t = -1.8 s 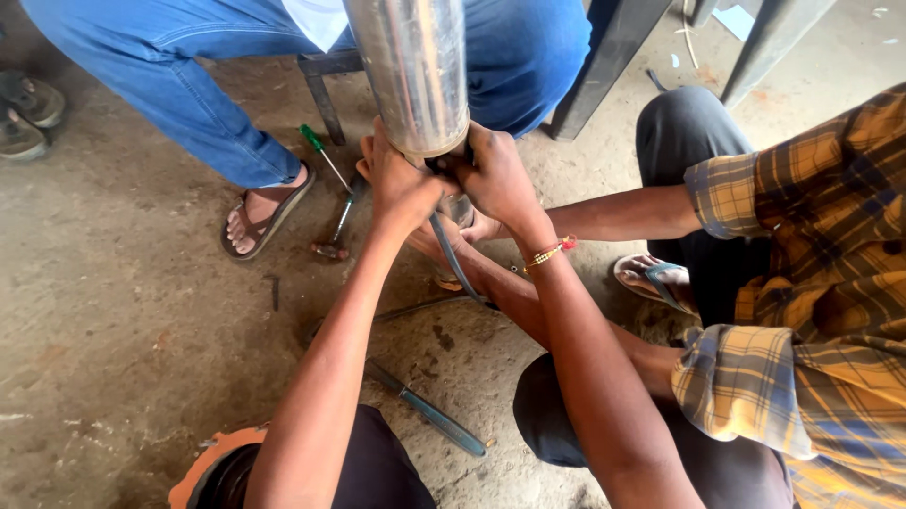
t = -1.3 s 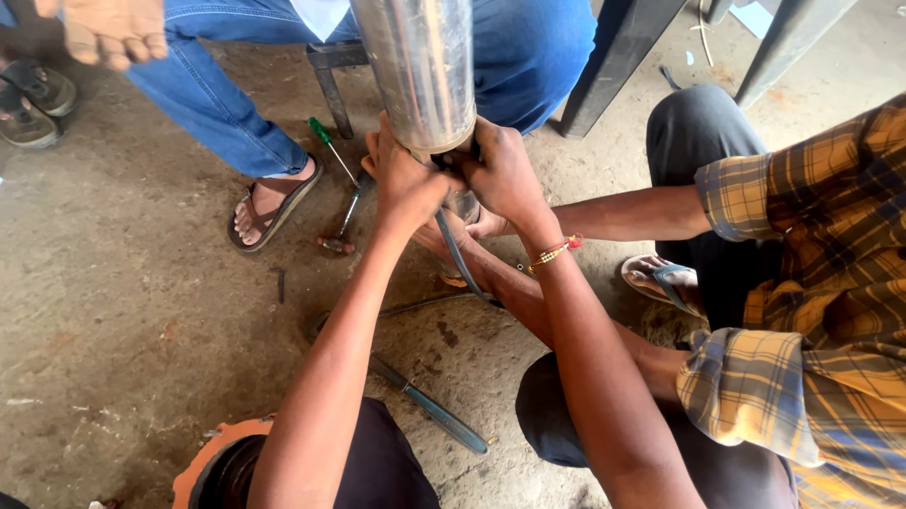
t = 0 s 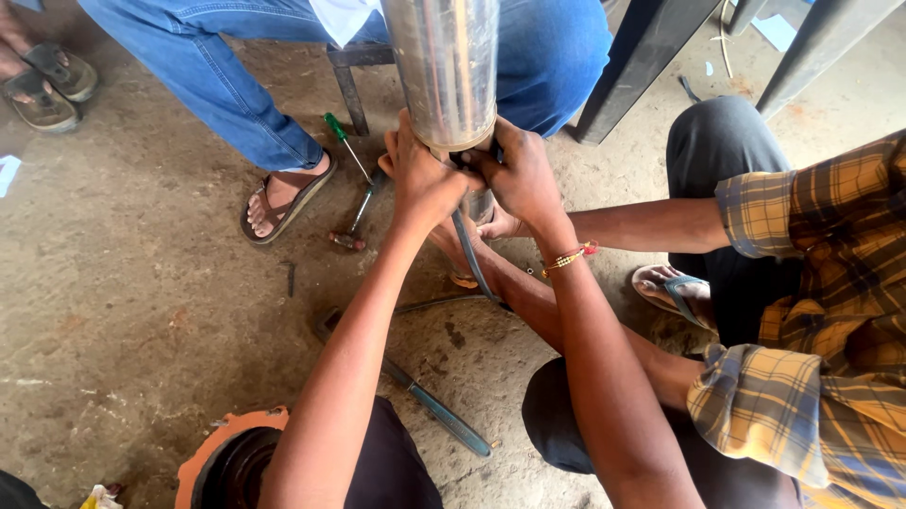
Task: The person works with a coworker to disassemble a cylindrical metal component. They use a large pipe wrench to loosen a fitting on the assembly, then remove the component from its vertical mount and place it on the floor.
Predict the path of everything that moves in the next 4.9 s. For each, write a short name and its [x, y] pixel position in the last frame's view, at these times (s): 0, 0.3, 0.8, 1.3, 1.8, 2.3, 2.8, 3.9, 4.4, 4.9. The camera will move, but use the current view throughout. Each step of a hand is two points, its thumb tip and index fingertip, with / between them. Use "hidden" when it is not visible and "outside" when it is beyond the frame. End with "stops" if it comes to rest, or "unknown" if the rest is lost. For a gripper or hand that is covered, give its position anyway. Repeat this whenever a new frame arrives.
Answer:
long steel pump cylinder: [444, 65] [442, 61] [447, 7] outside outside outside [470, 25] [450, 48] [449, 52] [479, 33]
left hand: [479, 181]/[459, 120] [479, 181]/[460, 122] [485, 184]/[461, 125] [494, 179]/[459, 120] [489, 178]/[458, 129] [489, 183]/[457, 125] [498, 189]/[462, 126] [487, 185]/[451, 121] [486, 182]/[447, 122] [509, 186]/[450, 121]
right hand: [468, 153]/[470, 127] [467, 153]/[468, 125] [472, 152]/[475, 126] [474, 158]/[477, 126] [471, 158]/[464, 128] [480, 164]/[469, 135] [489, 172]/[481, 141] [475, 162]/[471, 119] [473, 163]/[468, 116] [471, 74]/outside

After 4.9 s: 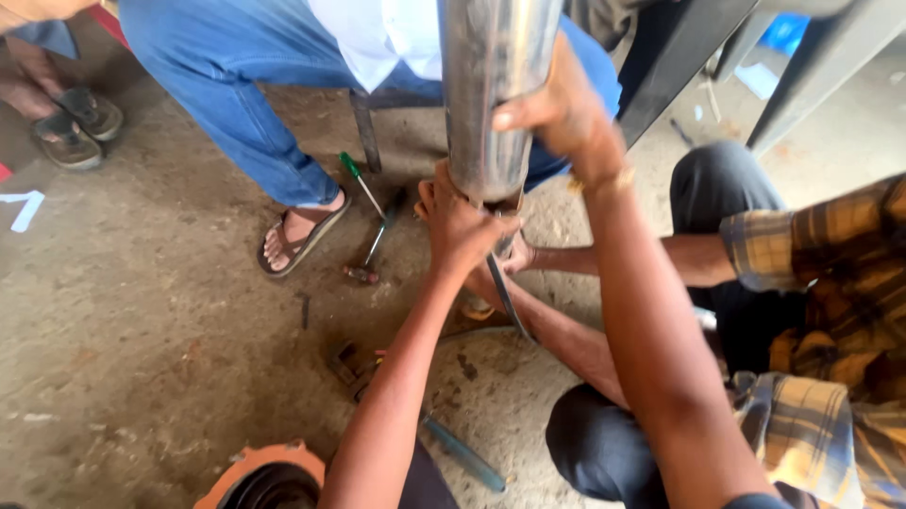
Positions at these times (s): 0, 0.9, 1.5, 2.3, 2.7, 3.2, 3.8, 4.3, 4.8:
long steel pump cylinder: [494, 85] [502, 62] [502, 65] [448, 102] [452, 139] outside [492, 42] [499, 76] [503, 101]
left hand: [520, 221]/[463, 161] [518, 222]/[456, 162] [518, 214]/[452, 160] [445, 198]/[424, 153] [433, 188]/[423, 144] [443, 188]/[450, 176] [476, 201]/[469, 148] [486, 210]/[473, 152] [493, 207]/[472, 142]
right hand: [491, 122]/[478, 27] [494, 134]/[504, 72] [512, 198]/[527, 140] [455, 188]/[467, 153] [444, 186]/[452, 142] [465, 205]/[463, 188] [499, 193]/[498, 156] [505, 195]/[507, 161] [507, 190]/[510, 163]

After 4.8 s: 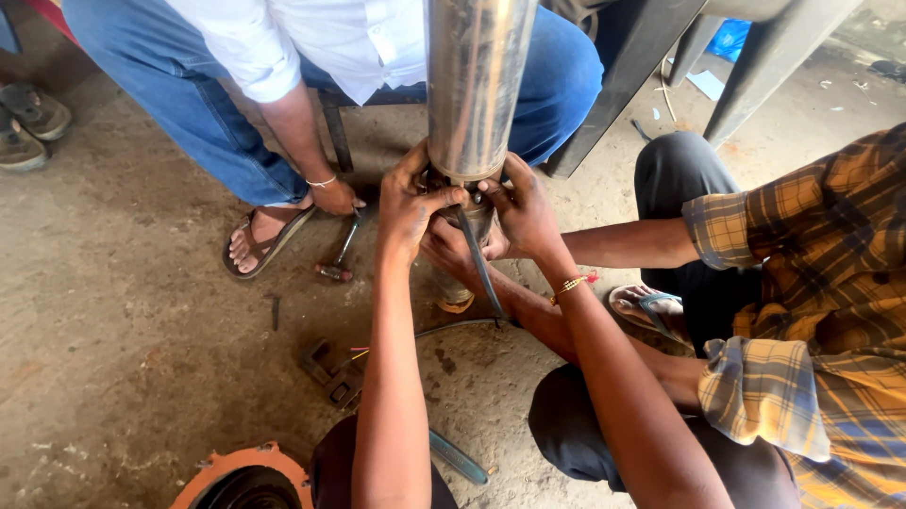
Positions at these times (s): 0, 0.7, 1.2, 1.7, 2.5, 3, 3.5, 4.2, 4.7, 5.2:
large pipe wrench with blue handle: [433, 441] [433, 441] [433, 441] [433, 441] [433, 441] [433, 441] [433, 441] [433, 441] [433, 441] [403, 411]
long steel pump cylinder: [476, 78] [486, 39] [485, 43] [470, 86] stops
left hand: [466, 197]/[444, 134] [472, 194]/[450, 139] [472, 192]/[444, 138] [399, 177]/[392, 150] [335, 186]/[376, 163] [342, 182]/[384, 167] [348, 180]/[387, 165] [365, 170]/[394, 154] unknown
right hand: [480, 180]/[482, 154] [486, 179]/[484, 156] [488, 185]/[486, 156] [514, 178]/[502, 154] [550, 163]/[506, 176] [532, 181]/[497, 188] [528, 180]/[495, 190] [519, 183]/[495, 191] [624, 212]/[619, 196] [399, 280]/[406, 276]

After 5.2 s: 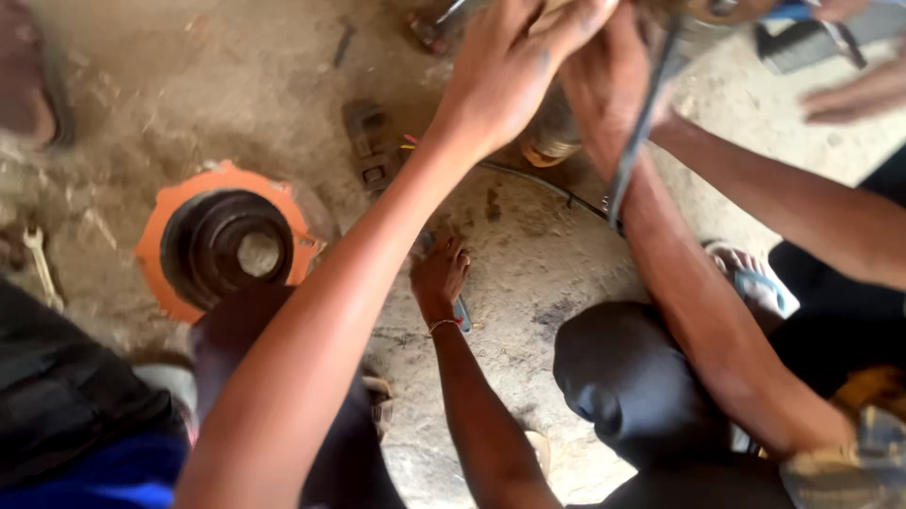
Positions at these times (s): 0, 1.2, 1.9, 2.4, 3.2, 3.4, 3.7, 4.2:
large pipe wrench with blue handle: [422, 238] outside outside outside outside outside outside [789, 361]
long steel pump cylinder: [708, 11] [708, 11] [708, 11] [583, 101] [708, 60] outside outside outside

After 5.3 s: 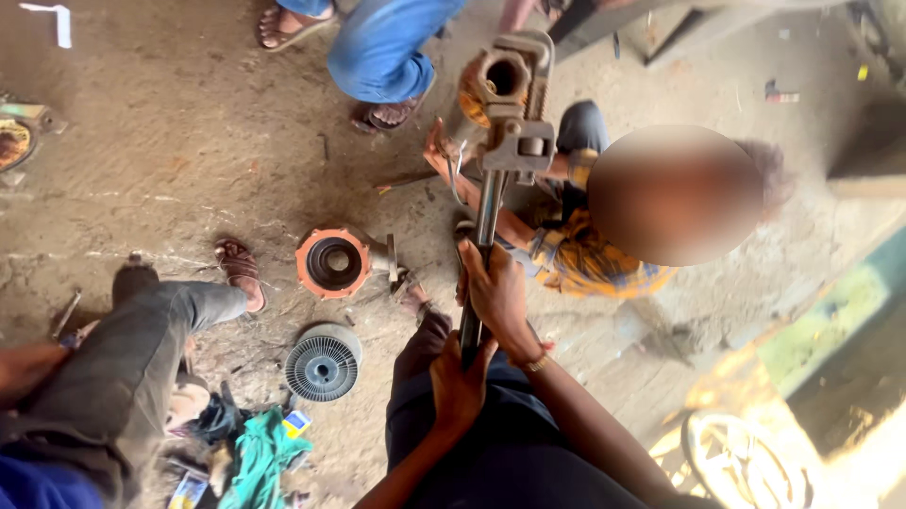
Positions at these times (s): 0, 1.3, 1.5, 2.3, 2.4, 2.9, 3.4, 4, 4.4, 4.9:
large pipe wrench with blue handle: [490, 205] [491, 229] [508, 230] [466, 227] [465, 219] [429, 226] [396, 225] [377, 174] [384, 199] [335, 208]
long steel pump cylinder: [481, 99] [480, 109] [481, 116] [480, 102] [475, 113] [469, 105] [463, 100] [495, 109] [497, 96] [478, 112]
left hand: [491, 343]/[471, 350] [438, 372]/[439, 362] [469, 372]/[465, 363] [344, 403]/[402, 404] [332, 404]/[388, 409] [256, 374]/[296, 393] [184, 335]/[212, 368] [97, 172]/[109, 222] [87, 231]/[103, 280] [78, 278]/[100, 310]
right hand: [464, 243]/[469, 272] [491, 67]/[480, 81] [500, 73]/[488, 88] [512, 47]/[498, 60] [511, 50]/[496, 64] [517, 61]/[494, 86] [511, 77]/[486, 94] [566, 109]/[537, 116] [552, 93]/[528, 104] [482, 77]/[464, 86]

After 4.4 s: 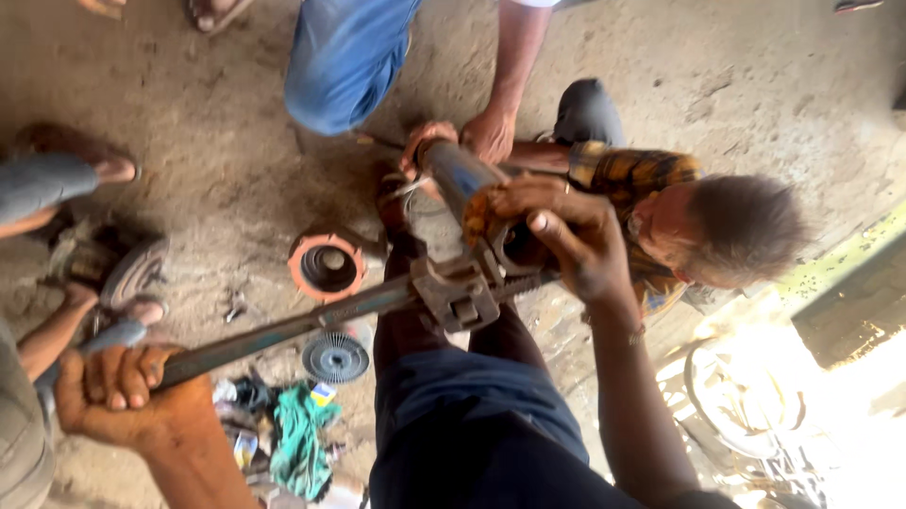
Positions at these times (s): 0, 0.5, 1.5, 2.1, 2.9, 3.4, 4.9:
large pipe wrench with blue handle: [354, 307] [307, 304] [266, 269] [235, 245] [217, 258] [209, 240] [122, 204]
long steel pump cylinder: [469, 187] [449, 216] [435, 232] [431, 210] [429, 205] [431, 200] [430, 192]
left hand: [68, 356]/[99, 402] [78, 381]/[109, 409] outside/[18, 308] outside outside outside outside
right hand: [528, 216]/[504, 208] [444, 200]/[426, 195] [439, 217]/[413, 210] [464, 202]/[434, 193] [430, 249]/[404, 233] [437, 257]/[411, 239] [384, 287]/[373, 254]

